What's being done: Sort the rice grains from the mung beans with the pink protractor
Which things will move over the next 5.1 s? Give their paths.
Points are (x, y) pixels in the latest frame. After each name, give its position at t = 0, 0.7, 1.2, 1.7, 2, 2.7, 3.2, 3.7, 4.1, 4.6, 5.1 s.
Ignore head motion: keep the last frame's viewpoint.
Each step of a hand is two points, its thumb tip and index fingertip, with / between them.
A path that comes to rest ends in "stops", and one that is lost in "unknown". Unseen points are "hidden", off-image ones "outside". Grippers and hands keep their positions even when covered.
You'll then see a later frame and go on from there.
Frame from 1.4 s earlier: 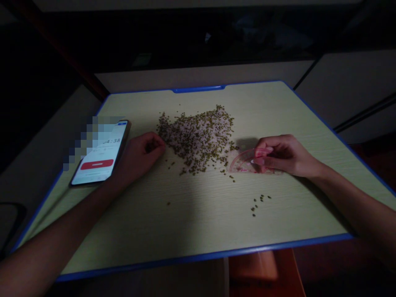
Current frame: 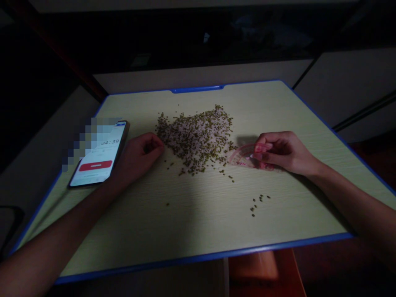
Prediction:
pink protractor: (250, 158) (249, 157) (254, 161) (248, 159) (248, 160) (248, 156) (245, 156) (243, 157) (242, 157) (241, 159) (232, 163)
right hand: (252, 161)/(261, 159) (252, 158)/(260, 158) (256, 161)/(265, 162) (252, 161)/(260, 161) (250, 165)/(257, 161) (251, 159)/(259, 159) (249, 159)/(255, 159) (247, 159)/(253, 159) (244, 159)/(250, 160) (244, 163)/(250, 163) (238, 165)/(239, 166)

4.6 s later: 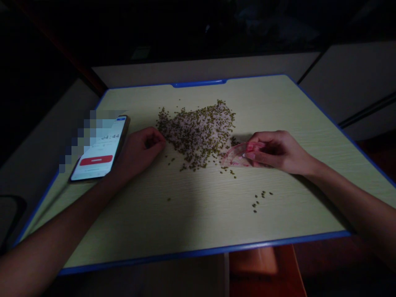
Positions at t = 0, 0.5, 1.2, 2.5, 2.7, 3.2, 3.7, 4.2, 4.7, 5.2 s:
pink protractor: (243, 155) (233, 159) (245, 193) (146, 204) (154, 210) (186, 216) (225, 210) (251, 216) (254, 155) (253, 186)
right hand: (246, 159)/(253, 159) (240, 161)/(241, 162) (249, 184)/(246, 196) (155, 195)/(143, 201) (154, 206)/(143, 206) (186, 210)/(176, 212) (223, 202)/(220, 208) (248, 203)/(254, 217) (255, 154)/(251, 154) (253, 180)/(246, 181)

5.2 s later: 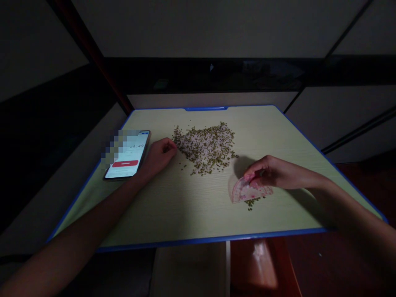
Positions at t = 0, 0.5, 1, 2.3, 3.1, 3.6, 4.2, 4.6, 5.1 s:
pink protractor: (250, 190) (256, 202) (261, 209) (291, 195) (261, 206) (257, 219) (260, 221) (266, 227) (270, 202)
small bunch of mung beans: (253, 201) (257, 213) (262, 221) (266, 220) (265, 223) (266, 229) (263, 235) hidden hidden
right hand: (249, 185)/(244, 186) (254, 194)/(248, 197) (262, 199)/(252, 204) (285, 189)/(288, 190) (258, 203)/(256, 203) (257, 211)/(245, 209) (261, 216)/(249, 213) (271, 222)/(257, 222) (273, 200)/(269, 198)

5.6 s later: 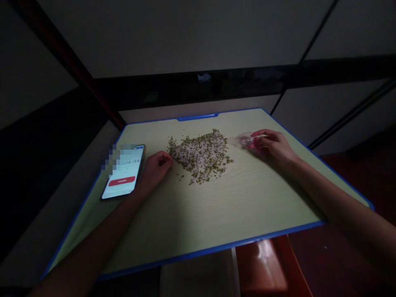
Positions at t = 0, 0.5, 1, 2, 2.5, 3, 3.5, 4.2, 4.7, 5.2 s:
pink protractor: (251, 144) (249, 146) (246, 148) (253, 146) (257, 146) (264, 146) (276, 150) (272, 154) (270, 156) (268, 156)
left hand: (171, 162)/(172, 162) (171, 157)/(172, 158) (173, 159)/(174, 158) (173, 160)/(175, 160) (174, 159)/(175, 159) (202, 204)/(203, 200) unknown
right hand: (254, 140)/(253, 138) (249, 142)/(250, 141) (248, 145)/(248, 144) (258, 142)/(257, 140) (261, 140)/(261, 139) (269, 143)/(269, 141) (279, 147)/(279, 145) (275, 149)/(274, 148) (275, 151)/(274, 150) (273, 152)/(271, 151)

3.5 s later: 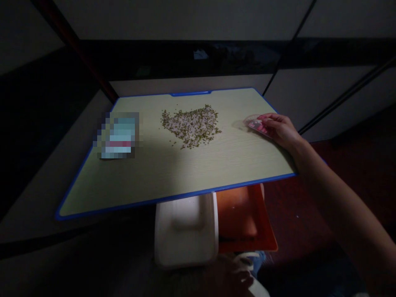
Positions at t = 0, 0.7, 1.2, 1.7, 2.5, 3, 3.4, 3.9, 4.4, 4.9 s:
pink protractor: (257, 125) (253, 128) (252, 129) (250, 129) (237, 115) (232, 120) (231, 122) (228, 126) (228, 129) (231, 122)
right hand: (261, 122)/(260, 120) (257, 123)/(256, 122) (256, 124)/(256, 124) (254, 124)/(253, 125) (239, 110)/(239, 112) (234, 117)/(233, 116) (233, 118)/(231, 119) (230, 123)/(227, 123) (230, 125)/(228, 125) (233, 120)/(232, 119)

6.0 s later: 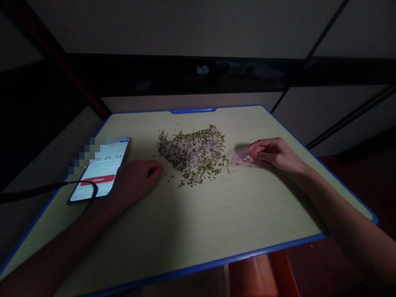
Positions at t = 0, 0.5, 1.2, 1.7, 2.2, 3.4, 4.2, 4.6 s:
pink protractor: (246, 157) (248, 155) (246, 160) (245, 157) (242, 158) (247, 164) stops
right hand: (249, 156)/(248, 154) (248, 154)/(251, 155) (246, 158)/(243, 157) (245, 156)/(243, 154) (243, 157)/(238, 154) (247, 162)/(245, 161) (248, 164)/(248, 161) (249, 161)/(249, 158)

